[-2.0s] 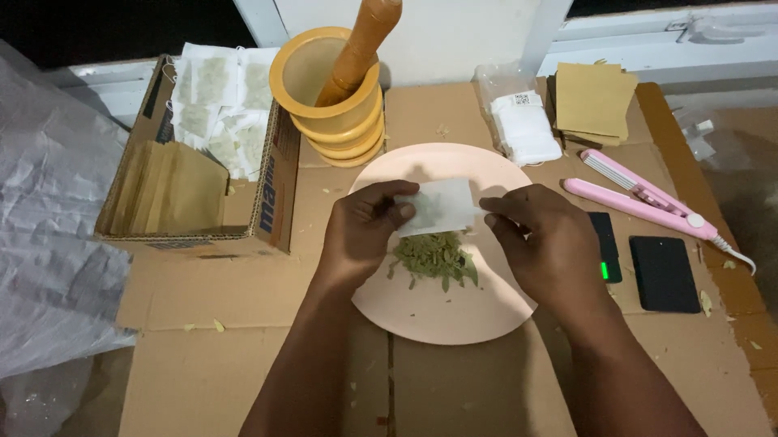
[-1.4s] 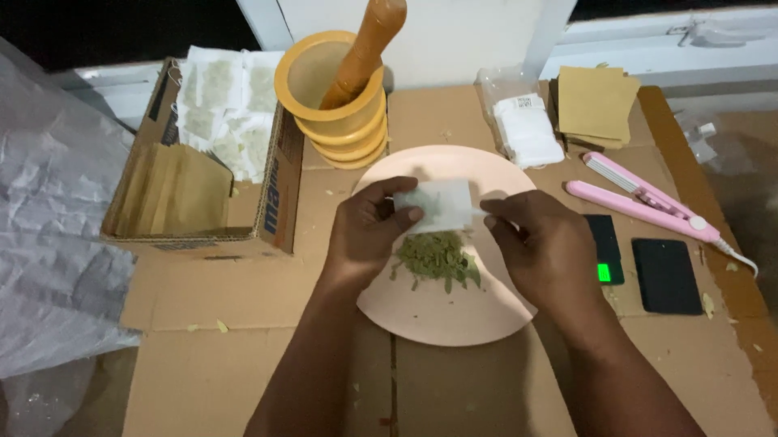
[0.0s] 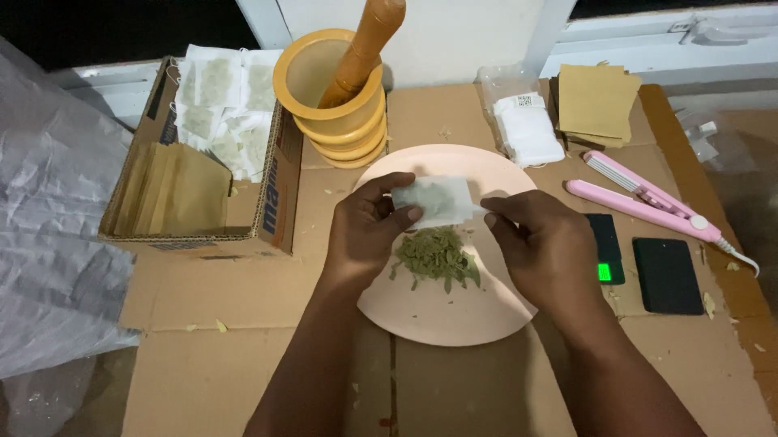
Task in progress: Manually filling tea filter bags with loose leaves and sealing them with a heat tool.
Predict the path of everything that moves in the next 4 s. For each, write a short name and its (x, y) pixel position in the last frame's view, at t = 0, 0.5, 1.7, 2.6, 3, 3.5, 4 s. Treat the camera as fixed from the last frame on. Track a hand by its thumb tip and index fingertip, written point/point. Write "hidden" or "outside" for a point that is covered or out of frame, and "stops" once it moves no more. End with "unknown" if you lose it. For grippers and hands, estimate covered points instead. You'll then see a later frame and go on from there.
white tea filter bag: (433, 203) (431, 200) (425, 218) (414, 211) stops
white plastic spoon: (478, 210) (476, 209) (464, 221) (480, 213) stops
left hand: (411, 210)/(406, 184) (411, 211)/(406, 181) (429, 235)/(428, 188) (417, 226)/(414, 182) (416, 228)/(415, 181) (416, 235)/(421, 187) (414, 233)/(419, 186)
right hand: (494, 216)/(487, 200) (495, 215)/(487, 200) (486, 224)/(472, 216) (508, 216)/(493, 204) (509, 221)/(498, 211) stops

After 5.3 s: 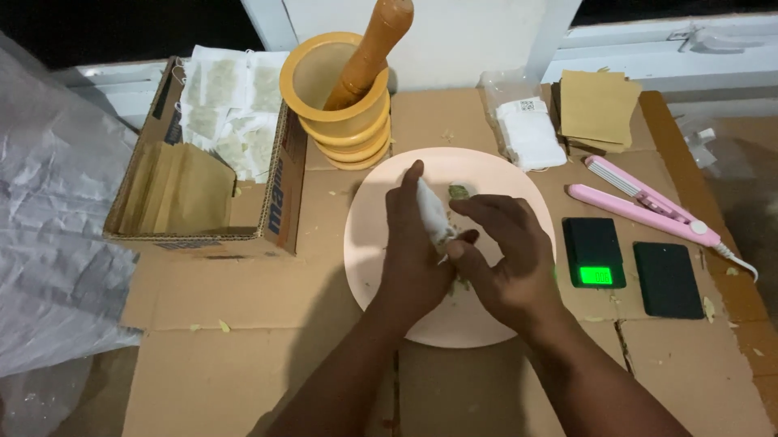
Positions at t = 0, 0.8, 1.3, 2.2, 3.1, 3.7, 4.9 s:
white tea filter bag: (433, 214) (467, 217) (465, 218) (465, 218) (465, 219) (468, 217) (466, 233)
left hand: (481, 239)/(415, 162) (445, 211)/(457, 197) (436, 206)/(446, 203) (439, 208)/(446, 197) (441, 211)/(447, 203) (438, 208)/(446, 201) (453, 216)/(461, 209)
right hand: (447, 239)/(458, 202) (491, 209)/(485, 197) (486, 211)/(482, 200) (495, 211)/(490, 200) (490, 216)/(488, 201) (501, 207)/(495, 198) (469, 252)/(472, 227)

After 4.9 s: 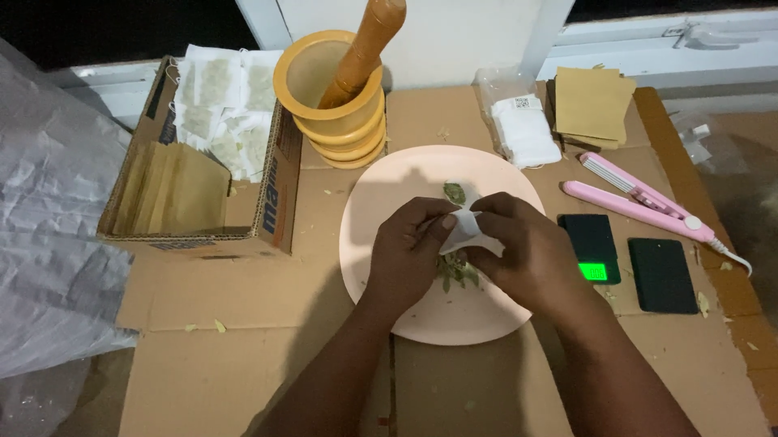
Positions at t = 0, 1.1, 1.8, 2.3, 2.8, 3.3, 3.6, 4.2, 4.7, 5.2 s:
white tea filter bag: (459, 231) (471, 225) (500, 222) (603, 218) (597, 227) stops
left hand: (445, 215)/(454, 207) (452, 217)/(456, 207) (461, 227)/(457, 206) (408, 199)/(410, 187) (417, 203)/(419, 192) (417, 202)/(417, 189) (415, 201)/(415, 188) (416, 201)/(418, 190) stops
right hand: (462, 250)/(465, 225) (493, 213)/(502, 175) (526, 206)/(536, 166) (623, 198)/(633, 169) (611, 208)/(607, 184) (642, 192)/(643, 171) (647, 188)/(651, 170) (651, 190)/(650, 174) (649, 191)/(651, 172) (642, 199)/(628, 178)

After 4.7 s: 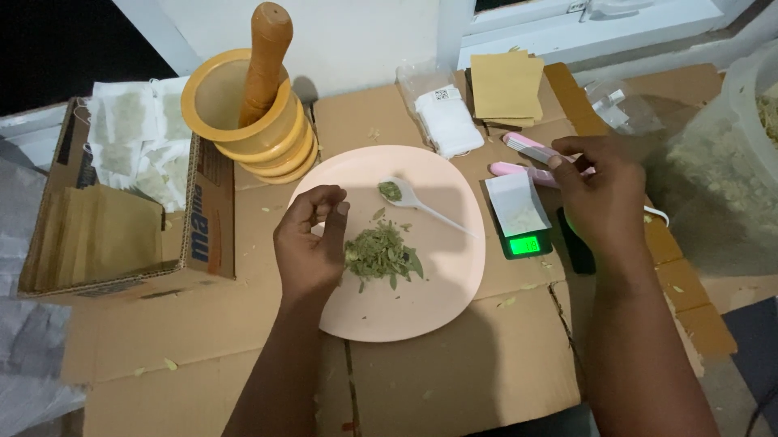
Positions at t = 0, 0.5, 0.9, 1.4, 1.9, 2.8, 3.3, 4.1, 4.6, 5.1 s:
white tea filter bag: (517, 204) (517, 204) (507, 212) (510, 216) (475, 169) (341, 205) (328, 206) (360, 231) (368, 233) (371, 233)
white plastic spoon: (419, 205) (419, 205) (419, 205) (419, 205) (419, 205) (415, 205) (420, 199) (419, 190) stops
left hand: (341, 205)/(340, 193) (341, 205)/(343, 194) (340, 207)/(339, 191) (341, 208)/(342, 192) (367, 216)/(364, 196) (329, 200)/(318, 188) (307, 203)/(305, 187) (341, 217)/(349, 208) (351, 220)/(357, 208) (352, 218)/(359, 208)
right hand: (557, 160)/(557, 143) (552, 169)/(537, 151) (507, 180)/(497, 175) (509, 180)/(505, 181) (506, 158)/(496, 155) (421, 223)/(417, 201) (435, 206)/(424, 192) (436, 189)/(426, 184) stops

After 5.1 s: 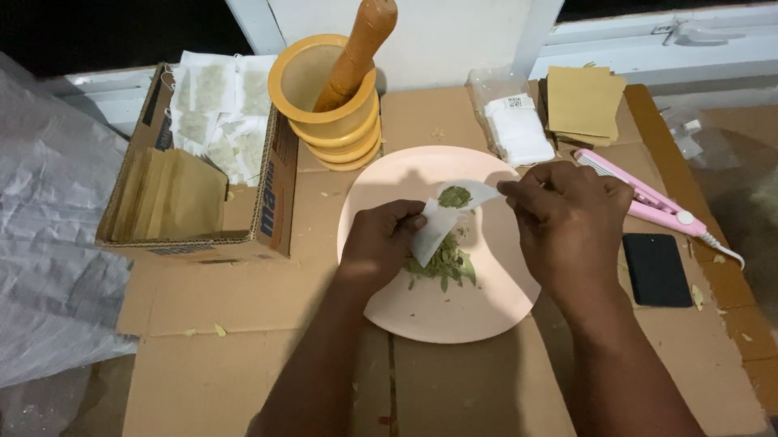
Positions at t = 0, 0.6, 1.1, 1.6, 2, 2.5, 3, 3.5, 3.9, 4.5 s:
white plastic spoon: (495, 192) (494, 191) (495, 191) (495, 195) (496, 194) (498, 197) (498, 198) (498, 200) (490, 205) (488, 209)
right hand: (517, 192)/(502, 192) (520, 194)/(503, 196) (519, 194)/(504, 191) (517, 199)/(504, 192) (519, 200)/(508, 188) (519, 198)/(513, 187) (522, 202)/(511, 188) (516, 203)/(509, 192) (511, 208)/(500, 196) (508, 208)/(495, 196)

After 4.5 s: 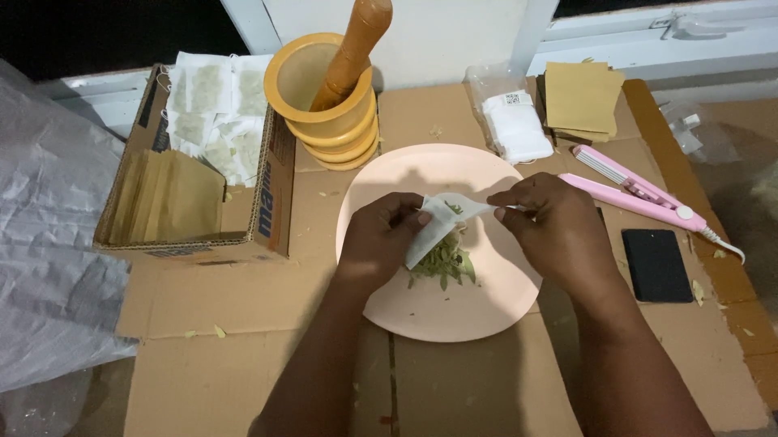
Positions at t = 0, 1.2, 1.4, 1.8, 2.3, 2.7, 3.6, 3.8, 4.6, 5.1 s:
white tea filter bag: (430, 232) (439, 240) (439, 240) (437, 240) (438, 240) (438, 237) (425, 218) (415, 205) (408, 194) (409, 195)
white plastic spoon: (486, 208) (490, 209) (493, 210) (491, 210) (491, 210) (494, 205) (501, 205) (491, 209) (490, 205) (467, 201)
left hand: (424, 212)/(427, 204) (438, 223)/(433, 204) (438, 222)/(432, 204) (438, 221)/(431, 204) (436, 226)/(433, 206) (438, 225)/(436, 208) (415, 204)/(416, 191) (399, 194)/(401, 181) (387, 193)/(384, 184) (389, 191)/(385, 188)
right hand: (506, 207)/(493, 195) (469, 205)/(483, 199) (472, 200)/(479, 201) (470, 203)/(473, 203) (465, 213)/(480, 202) (472, 210)/(490, 202) (485, 207)/(499, 201) (486, 214)/(492, 205) (500, 204)/(494, 197) (471, 188)/(472, 170)

